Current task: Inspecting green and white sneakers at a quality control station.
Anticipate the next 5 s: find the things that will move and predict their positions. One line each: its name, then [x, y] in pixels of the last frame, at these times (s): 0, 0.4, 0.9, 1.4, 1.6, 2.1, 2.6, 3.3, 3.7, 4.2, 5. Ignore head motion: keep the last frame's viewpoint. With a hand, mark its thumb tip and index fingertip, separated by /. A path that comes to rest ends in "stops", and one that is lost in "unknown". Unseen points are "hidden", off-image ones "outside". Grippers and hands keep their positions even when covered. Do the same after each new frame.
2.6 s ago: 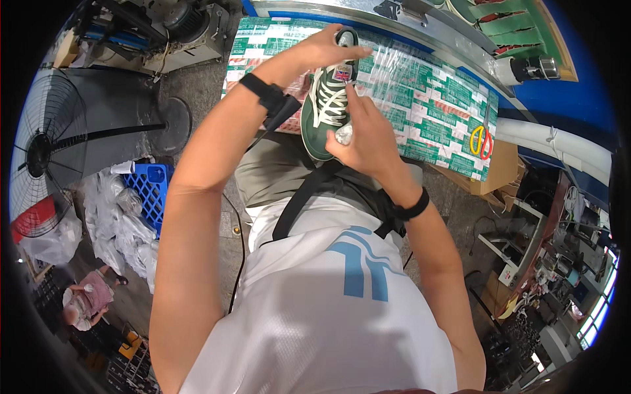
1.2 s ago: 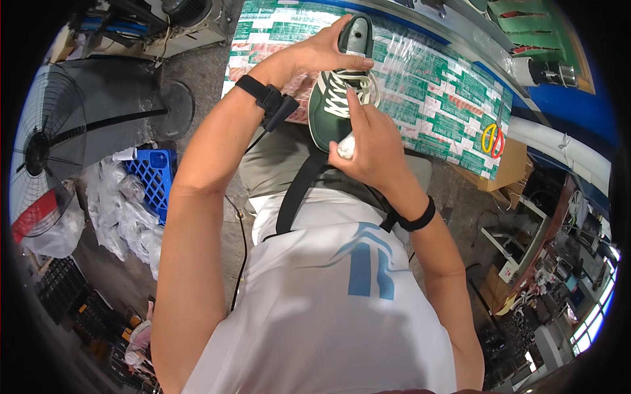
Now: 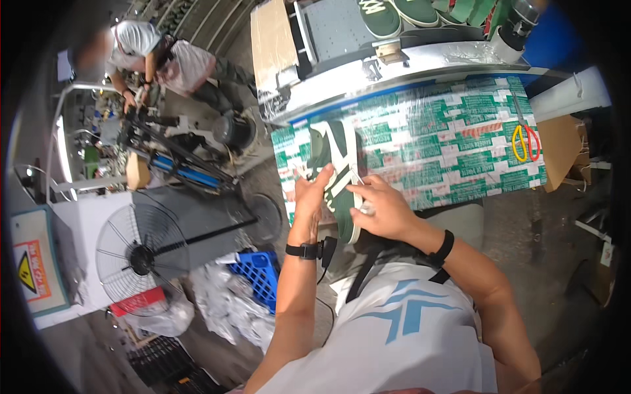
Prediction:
green and white sneaker: [337, 177] [266, 97] [256, 56] [256, 56] [256, 56] [256, 56] hidden hidden hidden hidden hidden
green and white sneaker: [380, 17] [380, 17] [380, 17] [370, 0] [355, 3] [360, 171] [369, 183] [360, 191] [367, 180] stops
lace hook tool with white wrapped handle: [366, 206] [439, 173] [436, 179] [435, 178] [435, 176] [440, 165] [413, 203] [395, 183] [459, 101] [382, 212] [395, 203]
left hand: [335, 167]/[329, 159] [270, 96]/[255, 88] [340, 14]/[317, 9] outside outside/[320, 11] [368, 178]/[341, 167] [354, 170]/[345, 164] [340, 183]/[340, 188] [336, 173]/[336, 178] [356, 137]/[341, 118] [379, 133]/[352, 112]
right hand: [357, 212]/[356, 185] [434, 170]/[438, 148] [433, 175]/[436, 156] [432, 176]/[436, 158] [431, 173]/[436, 156] [434, 162]/[437, 146] [401, 206]/[403, 171] [389, 171]/[390, 136] [451, 85]/[440, 46] [375, 214]/[363, 175] [382, 210]/[383, 168]

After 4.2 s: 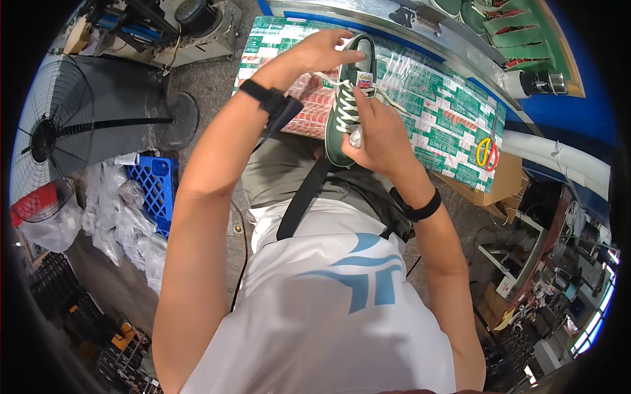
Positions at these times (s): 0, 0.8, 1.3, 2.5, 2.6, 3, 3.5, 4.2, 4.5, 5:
green and white sneaker: [352, 97] [349, 102] [346, 106] [349, 104] [349, 105] [347, 105] [347, 107] [323, 89] outside outside
lace hook tool with white wrapped handle: [356, 136] [375, 132] [385, 187] [352, 155] [371, 167] [382, 172] [375, 171] [359, 132] [396, 131] [388, 134]
left hand: [356, 58]/[345, 36] [380, 67]/[358, 37] [368, 64]/[347, 39] [370, 65]/[342, 36] [371, 65]/[344, 36] [367, 62]/[342, 33] [369, 67]/[343, 37] [304, 75]/[299, 70] outside outside
right hand: [345, 136]/[355, 91] [359, 134]/[378, 95] [369, 188]/[384, 138] [337, 160]/[354, 116] [347, 170]/[362, 124] [363, 175]/[375, 128] [360, 173]/[374, 127] [348, 130]/[358, 101] [390, 128]/[405, 110] [384, 133]/[395, 116]

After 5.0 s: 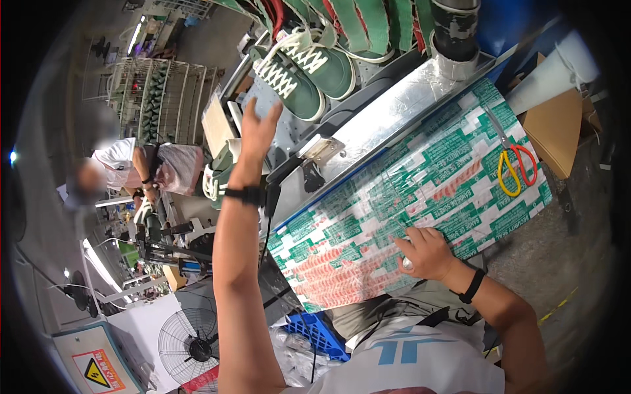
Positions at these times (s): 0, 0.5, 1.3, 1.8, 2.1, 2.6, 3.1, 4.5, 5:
green and white sneaker: [289, 85] [263, 95] [349, 276] [344, 287] [353, 264] [349, 268] [351, 262] [362, 259] [364, 258]
lace hook tool with white wrapped handle: [406, 261] [404, 267] [426, 259] [412, 291] [374, 311] [366, 307] [367, 318] [371, 311] [386, 323]
left hand: [275, 106]/[253, 100] [251, 83]/[264, 84] [363, 275]/[321, 262] [300, 264]/[308, 263] [273, 265]/[275, 254] [335, 248]/[311, 215] [338, 243]/[314, 212] [339, 223]/[318, 206] [335, 219]/[315, 206]
right hand: [404, 260]/[400, 241] [404, 264]/[399, 248] [412, 267]/[417, 229] [400, 304]/[400, 267] [368, 317]/[351, 288] [362, 307]/[340, 281] [357, 328]/[345, 297] [369, 313]/[348, 287] [375, 331]/[359, 300]

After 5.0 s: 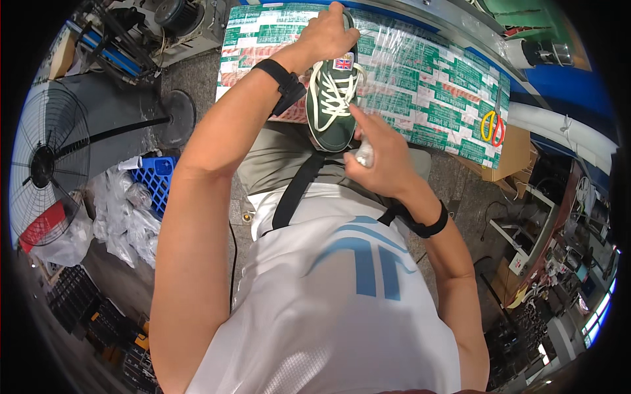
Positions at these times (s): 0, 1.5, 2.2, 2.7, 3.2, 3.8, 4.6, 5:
green and white sneaker: [333, 87] outside outside outside outside hidden hidden hidden
green and white sneaker: hidden outside outside outside [332, 72] [330, 81] stops
lace hook tool with white wrapped handle: [365, 152] [396, 108] [391, 110] [393, 109] [401, 101] [407, 133] [334, 99] [326, 144]
left hand: [352, 31]/[335, 11] outside outside outside [334, 94]/[306, 65] [330, 71]/[333, 68] [345, 44]/[341, 10] [352, 38]/[341, 10]
right hand: [339, 157]/[348, 106] [391, 101]/[407, 83] [389, 107]/[399, 91] [388, 106]/[400, 89] [392, 95]/[411, 73] [403, 114]/[417, 100] [306, 111]/[323, 69] [308, 147]/[316, 97]

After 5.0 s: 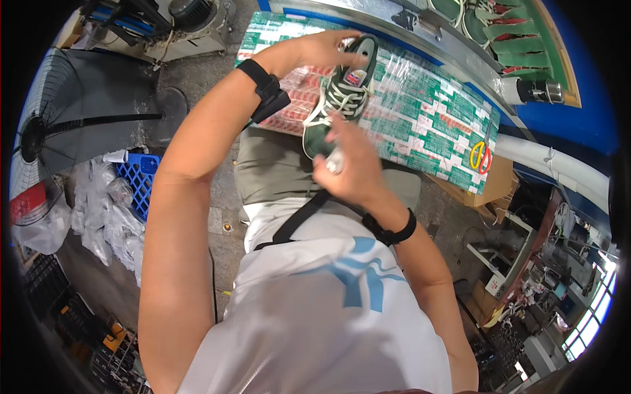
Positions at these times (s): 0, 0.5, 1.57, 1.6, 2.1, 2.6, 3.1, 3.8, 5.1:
green and white sneaker: [341, 97] [337, 102] [340, 105] [339, 105] [348, 99] [299, 48] outside outside hidden
green and white sneaker: [446, 10] [446, 10] [446, 10] [446, 10] [446, 10] [446, 10] [446, 10] outside [338, 96]
lace hook tool with white wrapped handle: [335, 160] [375, 192] [350, 161] [355, 168] [352, 131] [382, 124] [393, 134] [393, 137] [385, 150]
left hand: [368, 63]/[360, 34] [373, 63]/[359, 34] [369, 61]/[356, 40] [369, 62]/[355, 42] [360, 73]/[331, 48] [292, 46]/[283, 33] outside outside [324, 86]/[316, 91]
right hand: [317, 160]/[331, 113] [357, 191]/[374, 143] [339, 158]/[359, 111] [342, 167]/[362, 119] [339, 127]/[358, 103] [374, 122]/[390, 101] [392, 130]/[402, 115] [393, 132]/[402, 119] [368, 148]/[397, 111]

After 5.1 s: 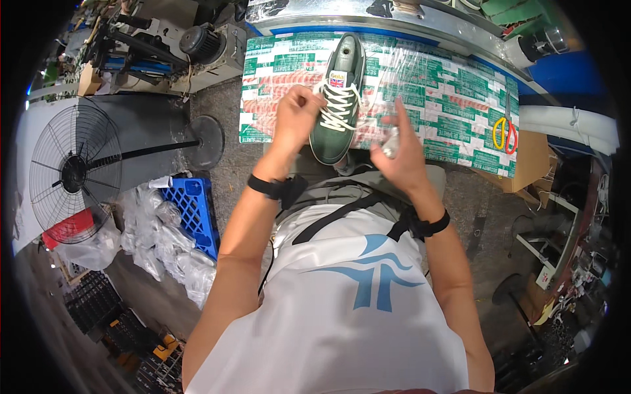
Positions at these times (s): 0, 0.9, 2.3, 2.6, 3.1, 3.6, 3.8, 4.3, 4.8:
green and white sneaker: [338, 100] [338, 90] [336, 101] [337, 103] [335, 95] [338, 102] [336, 101] [340, 105] [329, 91]
lace hook tool with white wrapped handle: [391, 145] [325, 138] [383, 186] [360, 146] [292, 150] [334, 144] [330, 146] [359, 155] [350, 133]
left hand: [321, 94]/[316, 100] [353, 71]/[350, 38] [363, 69]/[350, 58] [362, 70]/[346, 46] [355, 68]/[340, 44] [366, 69]/[346, 41] [365, 67]/[345, 39] [361, 66]/[347, 41] [336, 48]/[336, 46]
right hand: [373, 145]/[397, 103] [306, 144]/[323, 106] [367, 188]/[377, 135] [350, 150]/[357, 101] [289, 154]/[297, 113] [326, 145]/[336, 100] [317, 151]/[333, 108] [349, 157]/[356, 112] [337, 134]/[350, 113]

